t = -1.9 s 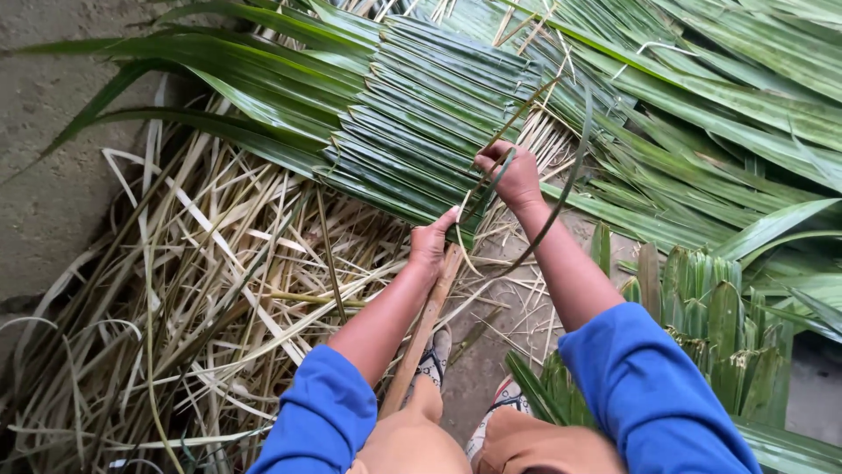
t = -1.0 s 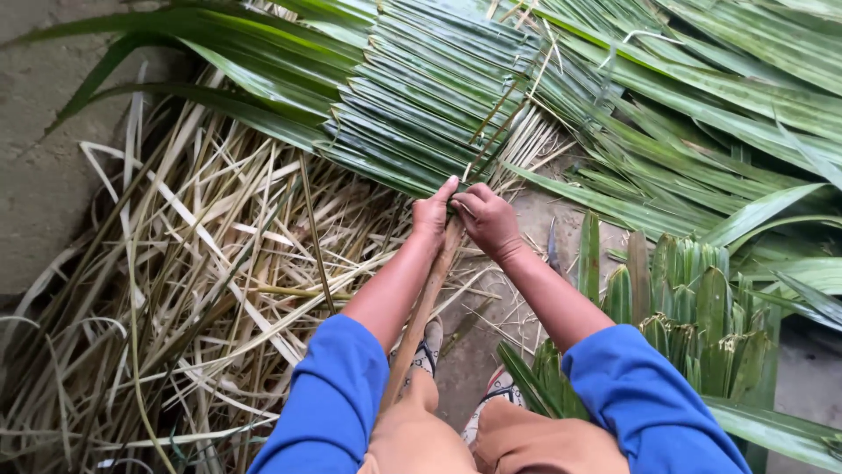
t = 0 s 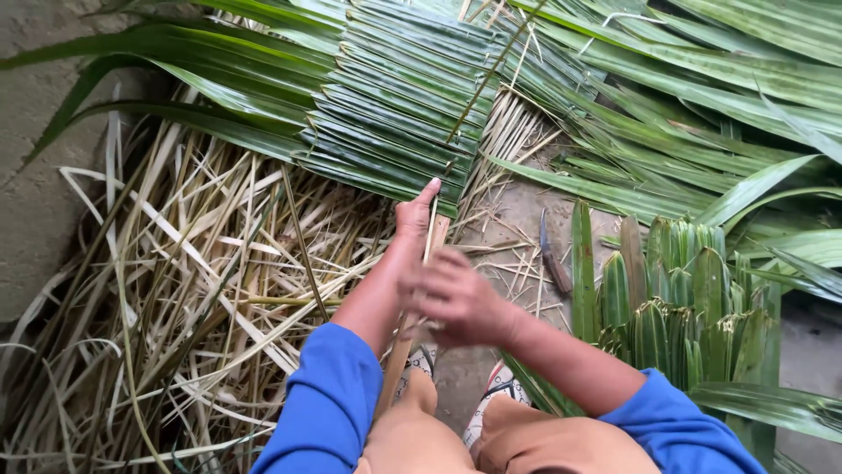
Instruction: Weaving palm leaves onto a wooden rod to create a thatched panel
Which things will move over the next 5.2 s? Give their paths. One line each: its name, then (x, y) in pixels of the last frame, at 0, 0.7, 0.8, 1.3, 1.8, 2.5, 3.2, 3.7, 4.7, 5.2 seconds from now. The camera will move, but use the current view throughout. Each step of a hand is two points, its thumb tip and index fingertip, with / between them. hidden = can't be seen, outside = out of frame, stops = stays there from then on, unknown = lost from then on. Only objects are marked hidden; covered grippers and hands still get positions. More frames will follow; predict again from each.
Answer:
long thin stitching strip: (421, 290) (414, 271) (412, 274) (588, 317) stops
small bunch of long green palm leaves: (537, 388) (537, 388) (537, 388) (537, 388) (672, 454) (581, 366) (553, 353) (534, 343) stops
left hand: (436, 187)/(428, 195) (435, 184)/(426, 190) (434, 185)/(427, 191) (419, 186)/(424, 199) (410, 285)/(412, 272) (541, 325)/(534, 314) (533, 320)/(517, 291) (511, 300)/(503, 295) (512, 310)/(505, 299) (503, 306)/(497, 295)
right hand: (397, 331)/(401, 303) (411, 279)/(418, 286) (405, 280)/(415, 291) (487, 301)/(509, 262) (535, 425)/(586, 388) (559, 368)/(565, 340) (628, 349)/(653, 336) (525, 338)/(537, 319) (664, 361)/(670, 363) (631, 350)/(638, 351)

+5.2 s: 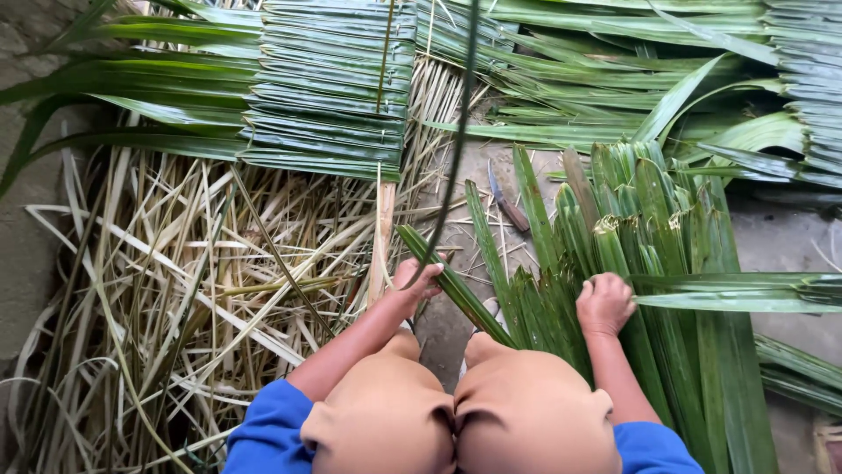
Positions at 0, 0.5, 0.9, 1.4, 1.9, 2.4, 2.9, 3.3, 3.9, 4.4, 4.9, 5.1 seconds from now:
small bunch of long green palm leaves: (467, 298) (470, 290) (463, 296) (467, 290) (475, 289) (392, 214) (375, 208) stops
left hand: (444, 266)/(441, 258) (459, 268)/(452, 251) (444, 270)/(441, 258) (453, 262)/(445, 257) (396, 242)/(386, 250) (288, 198)/(281, 212) (274, 190)/(268, 202) (272, 190)/(265, 202) (272, 188)/(266, 200) (347, 207)/(340, 221) (371, 212)/(361, 219) (372, 212)/(362, 221)
right hand: (586, 285)/(592, 284) (474, 294)/(479, 287) (512, 267)/(513, 259) (479, 282)/(482, 276) (466, 284)/(461, 257) (408, 211)/(398, 199) (400, 205)/(390, 192) (398, 206)/(389, 193) (398, 206)/(390, 194) (398, 205)/(391, 195) (403, 206)/(397, 202) (397, 216)/(396, 208)

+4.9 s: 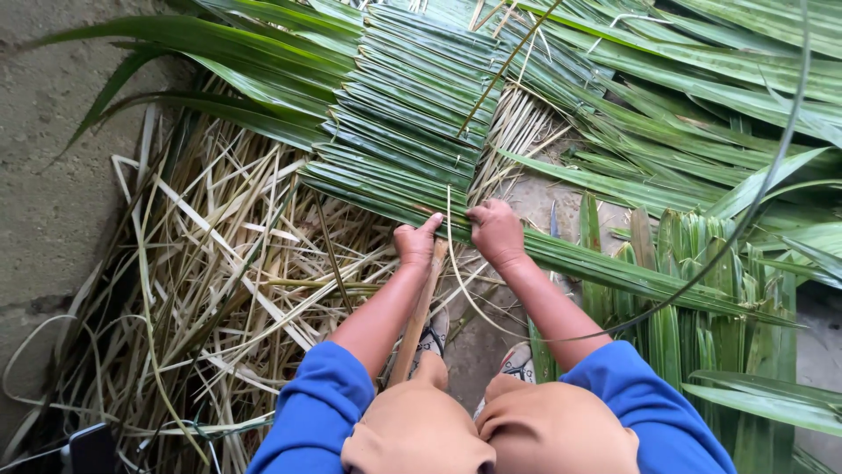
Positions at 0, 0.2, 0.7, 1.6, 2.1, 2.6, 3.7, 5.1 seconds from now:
small bunch of long green palm leaves: (447, 217) (444, 217) (432, 217) (375, 199) (376, 208) (377, 224) (372, 207) (371, 195)
left hand: (438, 221)/(425, 226) (439, 222)/(426, 228) (437, 219)/(427, 227) (373, 196)/(347, 198) (366, 180)/(355, 195) (363, 192)/(364, 218) (377, 197)/(367, 216) (420, 194)/(409, 204)
right hand: (473, 222)/(468, 217) (464, 232)/(464, 223) (450, 214)/(456, 217) (455, 213)/(460, 210) (452, 213)/(457, 210) (462, 219)/(460, 219) (461, 207)/(458, 209) (461, 205)/(461, 208)

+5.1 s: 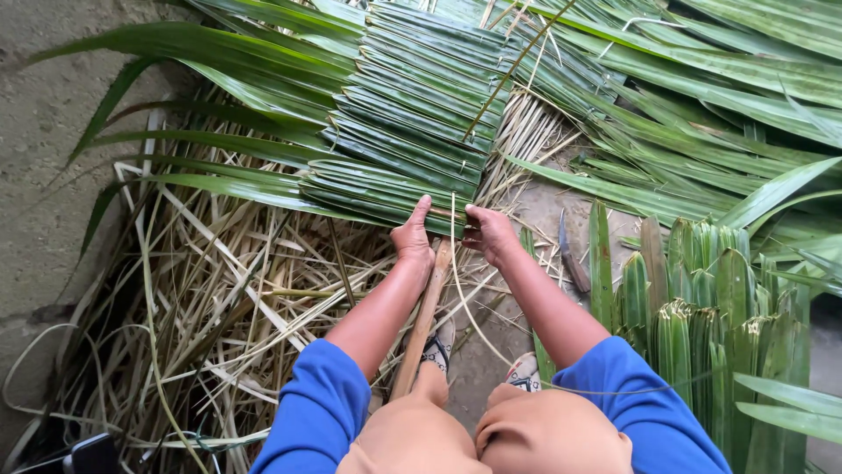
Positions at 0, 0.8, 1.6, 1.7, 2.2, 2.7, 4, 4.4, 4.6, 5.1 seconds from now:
woven palm-leaf panel on wooden rod: (414, 111) (414, 111) (414, 111) (414, 111) (406, 103) (417, 89) (415, 94) (416, 97) (417, 89) (424, 85)
long thin stitching strip: (579, 391) (579, 391) (579, 391) (579, 391) (579, 391) (515, 350) (377, 358) (423, 346) (350, 325) (350, 335)
small bunch of long green palm leaves: (379, 198) (380, 185) (376, 186) (376, 186) (377, 174) (383, 169) (377, 169) (377, 171) (373, 167) (371, 165)
left hand: (428, 197)/(417, 207) (421, 182)/(415, 197) (425, 178)/(414, 196) (427, 179)/(414, 198) (424, 168)/(412, 187) (431, 166)/(418, 183) (426, 169)/(411, 188) (425, 170)/(416, 188) (427, 166)/(423, 183) (414, 160)/(405, 177)
right hand: (469, 208)/(469, 211) (465, 194)/(469, 196) (461, 191)/(465, 191) (463, 190)/(467, 190) (480, 136)/(487, 123) (480, 110)/(475, 106) (451, 183)/(455, 180) (453, 189)/(460, 192) (451, 186)/(454, 189) (459, 185)/(455, 174)

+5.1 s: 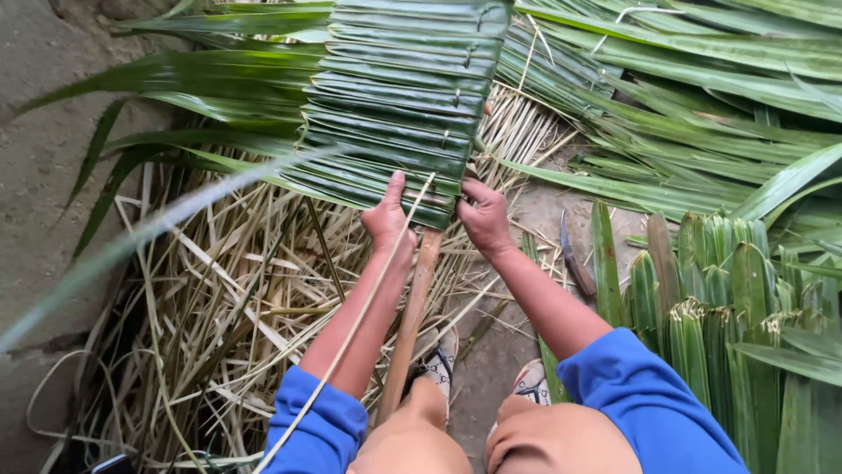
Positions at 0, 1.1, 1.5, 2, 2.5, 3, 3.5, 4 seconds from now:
woven palm-leaf panel on wooden rod: (397, 105) (399, 109) (403, 108) (402, 110) (403, 113) (406, 109) (400, 111) (386, 120)
long thin stitching strip: (335, 362) (298, 348) (388, 349) (461, 349) (398, 358) (359, 363) (356, 359) (453, 349)
right hand: (449, 195)/(443, 185) (451, 217)/(455, 228) (444, 215)/(443, 218) (456, 221)/(453, 214) (444, 233)/(440, 228) (443, 223)/(437, 217) (441, 212)/(437, 204) (425, 206)/(431, 204)

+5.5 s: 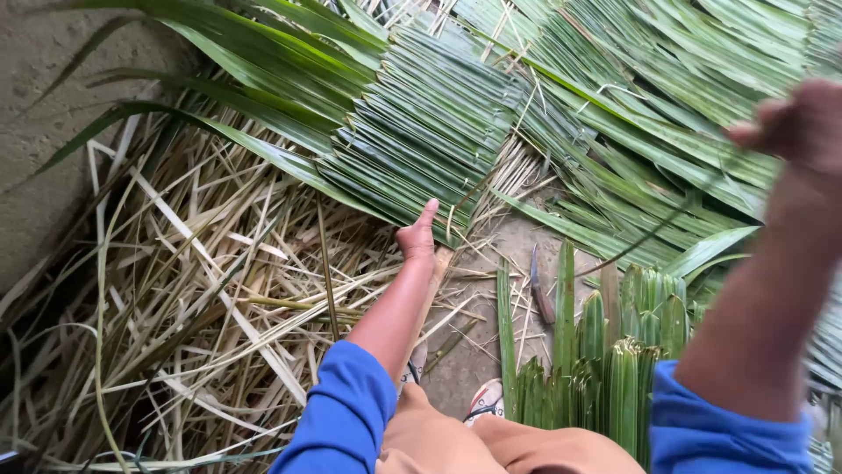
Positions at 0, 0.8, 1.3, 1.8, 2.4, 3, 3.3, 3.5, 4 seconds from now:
long thin stitching strip: (651, 230) (528, 197) (533, 198) (506, 205) (455, 269) (462, 214) (453, 290) (451, 251) (434, 282)
left hand: (435, 204)/(424, 221) (451, 217)/(443, 225) (453, 220)/(443, 229) (444, 221)/(441, 231) (444, 218)/(435, 227) (443, 219)/(436, 231) (447, 216)/(438, 229) (448, 218)/(442, 230) (439, 218)/(431, 227)
right hand: (761, 77)/(789, 72) (469, 172)/(473, 168) (477, 189)/(477, 180) (458, 232)/(456, 229) (435, 318)/(438, 328) (446, 254)/(447, 250) (443, 323)/(438, 316) (446, 282)/(445, 248) (428, 299)/(426, 299)

